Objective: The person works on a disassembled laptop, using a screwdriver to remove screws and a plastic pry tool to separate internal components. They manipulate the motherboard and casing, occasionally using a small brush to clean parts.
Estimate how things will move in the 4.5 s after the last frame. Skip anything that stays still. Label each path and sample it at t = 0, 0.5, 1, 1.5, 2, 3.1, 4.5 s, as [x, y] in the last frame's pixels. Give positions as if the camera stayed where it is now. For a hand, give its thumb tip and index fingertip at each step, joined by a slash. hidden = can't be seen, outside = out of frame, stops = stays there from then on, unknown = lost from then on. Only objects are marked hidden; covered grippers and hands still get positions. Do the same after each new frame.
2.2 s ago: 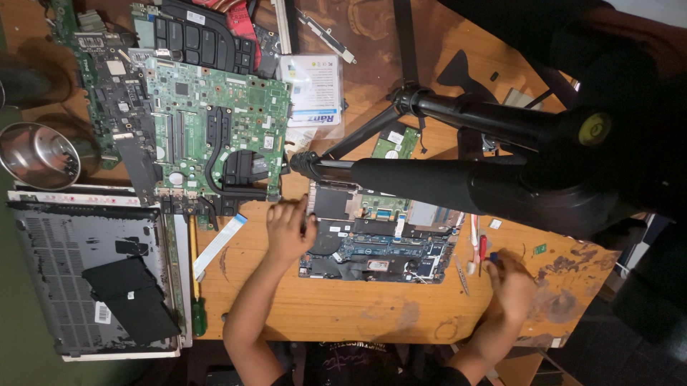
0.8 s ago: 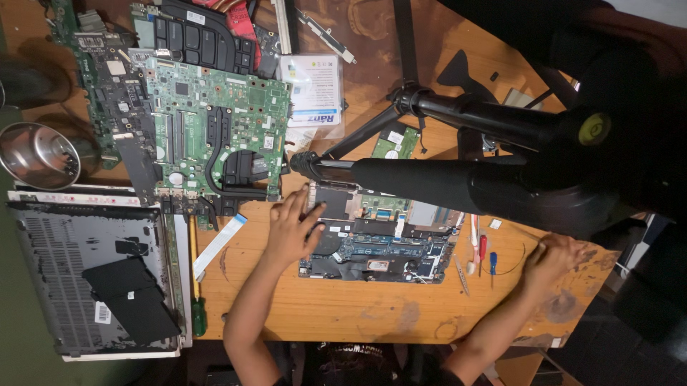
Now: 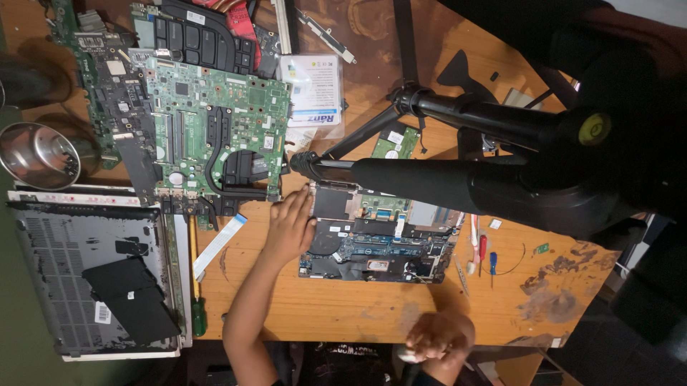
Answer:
long screwdriver with white patterned handle: [423, 332] [394, 283] [355, 272] [387, 276] [389, 238] [375, 244] [369, 242]
left hand: [312, 219]/[309, 196] [309, 227]/[311, 210] [359, 312]/[359, 309] [337, 304]/[341, 271] [346, 196]/[356, 188] [350, 207]/[355, 205] [356, 218]/[352, 209]
right hand: [423, 348]/[426, 317] [407, 324]/[391, 267] [354, 287]/[352, 240] [365, 247]/[370, 240] [365, 223]/[369, 223] [363, 220]/[367, 227] [349, 233]/[359, 226]

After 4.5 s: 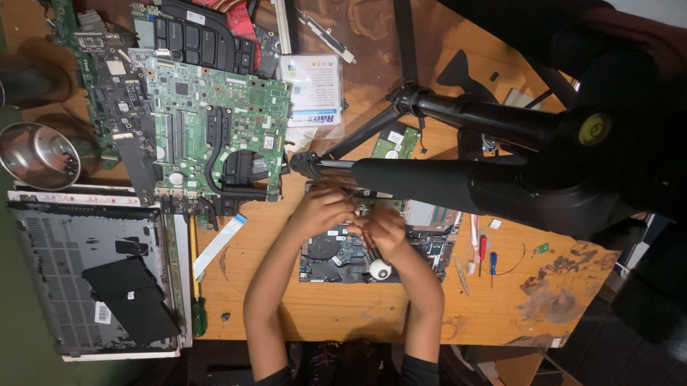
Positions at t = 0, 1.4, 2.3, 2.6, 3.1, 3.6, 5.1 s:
right hand: [348, 233]/[359, 226] [357, 241]/[365, 219] [351, 242]/[354, 229] [343, 258]/[347, 233] [348, 252]/[355, 229] [348, 251]/[355, 229] [354, 244]/[356, 235]

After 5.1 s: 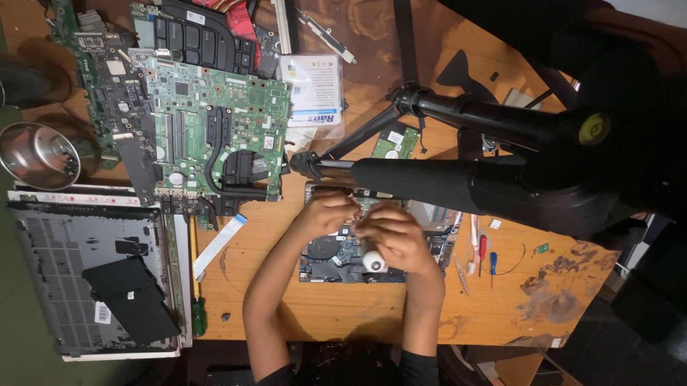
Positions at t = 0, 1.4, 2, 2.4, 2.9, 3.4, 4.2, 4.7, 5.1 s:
long screwdriver with white patterned handle: [366, 242] [364, 240] [362, 241] [361, 243] [367, 256] [371, 248] [378, 249] stops
left hand: [356, 210]/[358, 211] [353, 210]/[353, 210] [355, 214]/[352, 209] [356, 215]/[349, 210] [357, 222]/[359, 230] [358, 221]/[356, 226] [365, 224]/[363, 218] [362, 221]/[358, 213] [355, 215]/[354, 210]
right hand: [355, 245]/[357, 235] [351, 249]/[353, 231] [345, 254]/[355, 232] [353, 252]/[357, 234] [354, 259]/[360, 248] [359, 252]/[365, 237] [361, 257]/[366, 239] [356, 263]/[364, 244] [355, 260]/[365, 239]

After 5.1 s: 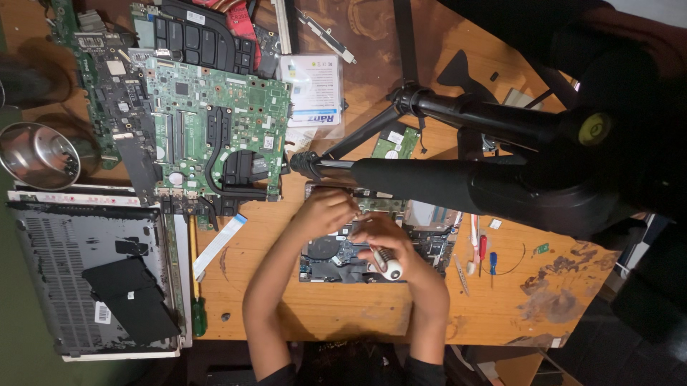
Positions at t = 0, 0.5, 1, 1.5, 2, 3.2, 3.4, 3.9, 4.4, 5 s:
long screwdriver with white patterned handle: [376, 251] [368, 253] [375, 255] [379, 261] [382, 259] [456, 253] [470, 237] [442, 215] stops
left hand: [354, 215]/[354, 210] [354, 214]/[353, 207] [356, 213]/[364, 209] [357, 215]/[364, 221] [363, 219]/[363, 216] [353, 235]/[354, 228] [341, 221]/[341, 220] [341, 216]/[342, 215] [366, 227]/[371, 222] [417, 223]/[422, 217]
right hand: [355, 260]/[364, 239] [347, 252]/[352, 239] [353, 260]/[358, 250] [356, 270]/[363, 254] [361, 268]/[370, 255] [476, 267]/[464, 253] [510, 244]/[490, 237] [429, 207]/[427, 214] [428, 204]/[429, 209] [446, 206]/[439, 190]

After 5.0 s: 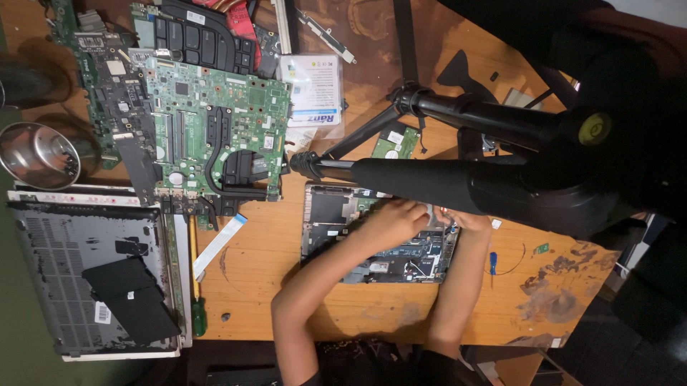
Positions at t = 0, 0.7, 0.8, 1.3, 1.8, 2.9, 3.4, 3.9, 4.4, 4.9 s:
long screwdriver with white patterned handle: [447, 216] [447, 215] [447, 215] [447, 215] [448, 214] [374, 271] [369, 264] [373, 280] [385, 297] [419, 332]
left hand: [417, 223]/[422, 217] [408, 224]/[408, 218] [411, 224]/[410, 220] [399, 225]/[400, 221] [321, 224]/[323, 220] [338, 222]/[348, 218] [334, 222]/[346, 217] [336, 220]/[345, 209] [338, 218]/[347, 208] [340, 219]/[345, 215]
right hand: [446, 206]/[439, 190] [444, 205]/[440, 178] [444, 205]/[440, 179] [447, 205]/[438, 184] [445, 217]/[439, 214] [373, 308]/[368, 274] [366, 302]/[365, 270] [362, 316]/[362, 284] [383, 341]/[375, 302] [415, 369]/[416, 355]

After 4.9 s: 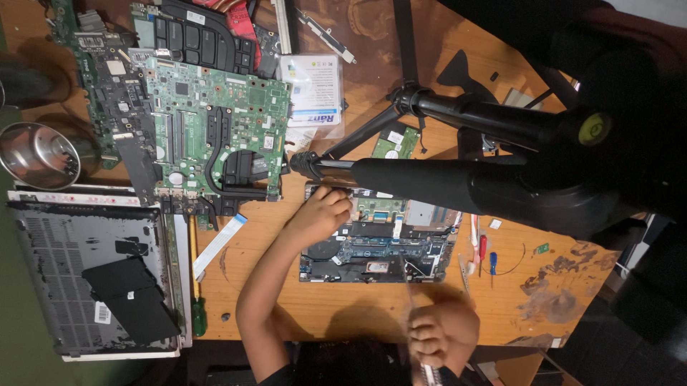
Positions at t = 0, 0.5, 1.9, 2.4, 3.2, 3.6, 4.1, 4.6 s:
long screwdriver with white patterned handle: [419, 332] [461, 328] [501, 357] [490, 353] [477, 311] [483, 265] stops
left hand: [340, 220]/[344, 215] [358, 234]/[361, 229] [471, 252]/[466, 246] [464, 250]/[460, 240] [462, 249]/[465, 243] [462, 261]/[468, 257] [458, 269]/[462, 253] [450, 275]/[449, 259]
right hand: [415, 370]/[416, 355] [429, 340]/[433, 343] [481, 351]/[490, 354] [476, 342]/[487, 343] [480, 311]/[490, 308] [484, 267]/[495, 263] [437, 265]/[438, 264] [451, 268]/[452, 267]

